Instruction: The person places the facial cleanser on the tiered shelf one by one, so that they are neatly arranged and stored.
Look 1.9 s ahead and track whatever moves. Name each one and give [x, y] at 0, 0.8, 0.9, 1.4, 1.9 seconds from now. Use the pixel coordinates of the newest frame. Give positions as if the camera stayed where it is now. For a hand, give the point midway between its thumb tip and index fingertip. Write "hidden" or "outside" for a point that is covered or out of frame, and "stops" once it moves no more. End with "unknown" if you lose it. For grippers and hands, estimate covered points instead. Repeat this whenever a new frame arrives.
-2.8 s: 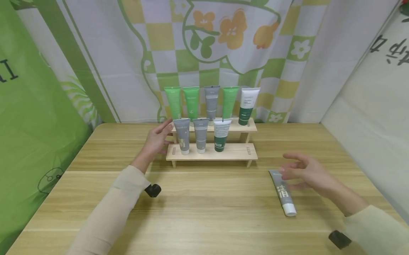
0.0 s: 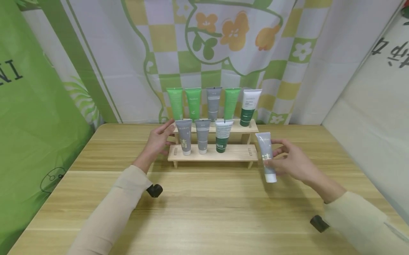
gray cleanser tube with white cap: [267, 157] [246, 133] [245, 132] [242, 135] hidden
right hand: [268, 151] [251, 132] [250, 132] [247, 134] unknown

